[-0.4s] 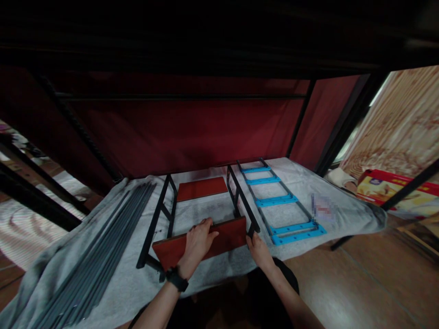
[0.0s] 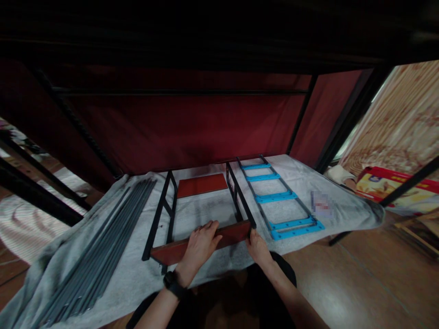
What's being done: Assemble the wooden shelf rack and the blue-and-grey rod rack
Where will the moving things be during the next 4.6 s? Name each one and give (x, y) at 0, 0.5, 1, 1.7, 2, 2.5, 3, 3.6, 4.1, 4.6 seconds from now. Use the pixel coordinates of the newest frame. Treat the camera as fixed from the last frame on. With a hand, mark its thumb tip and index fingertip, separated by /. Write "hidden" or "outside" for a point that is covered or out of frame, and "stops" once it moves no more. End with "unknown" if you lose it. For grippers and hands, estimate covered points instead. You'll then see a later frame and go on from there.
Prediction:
left hand: (218, 236)/(219, 230) (236, 234)/(245, 214) (240, 230)/(254, 215) (239, 227)/(251, 212) (239, 227)/(251, 212) (239, 227)/(251, 211) (237, 227)/(251, 212) (238, 227)/(251, 213) (239, 231)/(252, 211) (232, 240)/(242, 220)
right hand: (249, 239)/(248, 230) (254, 241)/(248, 228) (255, 239)/(247, 236) (251, 236)/(251, 238) (250, 234)/(251, 239) (249, 231)/(249, 237) stops

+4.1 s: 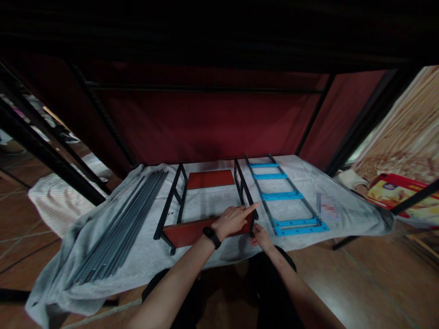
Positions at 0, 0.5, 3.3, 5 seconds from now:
reddish-brown wooden shelf board: (207, 229) (208, 229) (219, 224) (213, 228)
left hand: (245, 222)/(258, 205) (238, 228)/(248, 212) (230, 214)/(232, 207) (237, 222)/(254, 205)

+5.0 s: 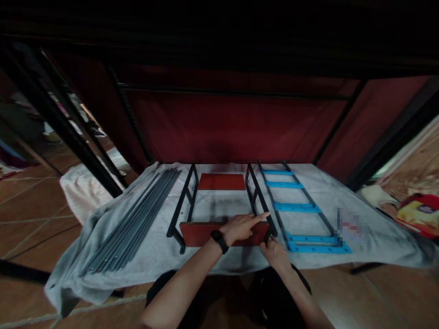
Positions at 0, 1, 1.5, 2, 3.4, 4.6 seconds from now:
left hand: (249, 231)/(268, 214) (253, 230)/(272, 220) (251, 227)/(271, 218) (251, 228)/(271, 218) (246, 241)/(257, 223) (186, 239)/(185, 242)
right hand: (265, 243)/(265, 245) (267, 239)/(266, 244) (266, 239)/(262, 241) (265, 237)/(262, 241) (259, 230)/(253, 224) (257, 232)/(254, 228)

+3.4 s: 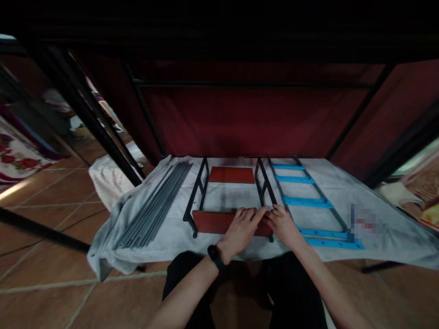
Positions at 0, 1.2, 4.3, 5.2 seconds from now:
left hand: (254, 229)/(265, 213) (198, 226)/(196, 228) unknown

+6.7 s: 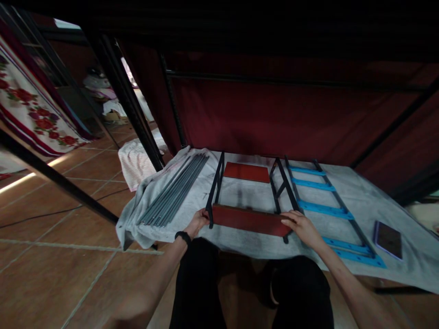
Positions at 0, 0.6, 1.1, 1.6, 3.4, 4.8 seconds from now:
reddish-brown wooden shelf board: (250, 220) (249, 222) (247, 222) (250, 222) (244, 223) (239, 222)
black metal side frame: hidden (217, 187) (215, 186) (214, 187) (206, 189) (202, 186)
right hand: (283, 220)/(279, 217) (282, 220)/(278, 217) (272, 221)/(266, 209) (223, 215)/(205, 205) (220, 213)/(206, 206) (215, 211)/(208, 203)

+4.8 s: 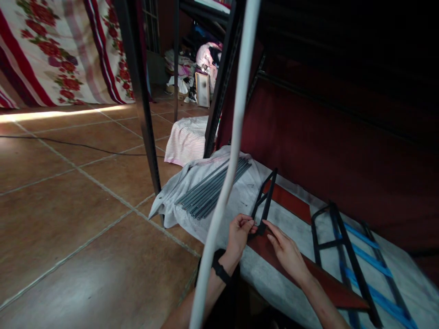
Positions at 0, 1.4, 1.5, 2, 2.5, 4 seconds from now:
reddish-brown wooden shelf board: (305, 270) (312, 274) stops
black metal side frame: (265, 201) (272, 206) stops
left hand: (255, 220)/(252, 220) (263, 225)/(262, 224) (265, 225)/(263, 224) (265, 226)/(260, 226) (265, 227)/(263, 226) (262, 225)/(260, 226)

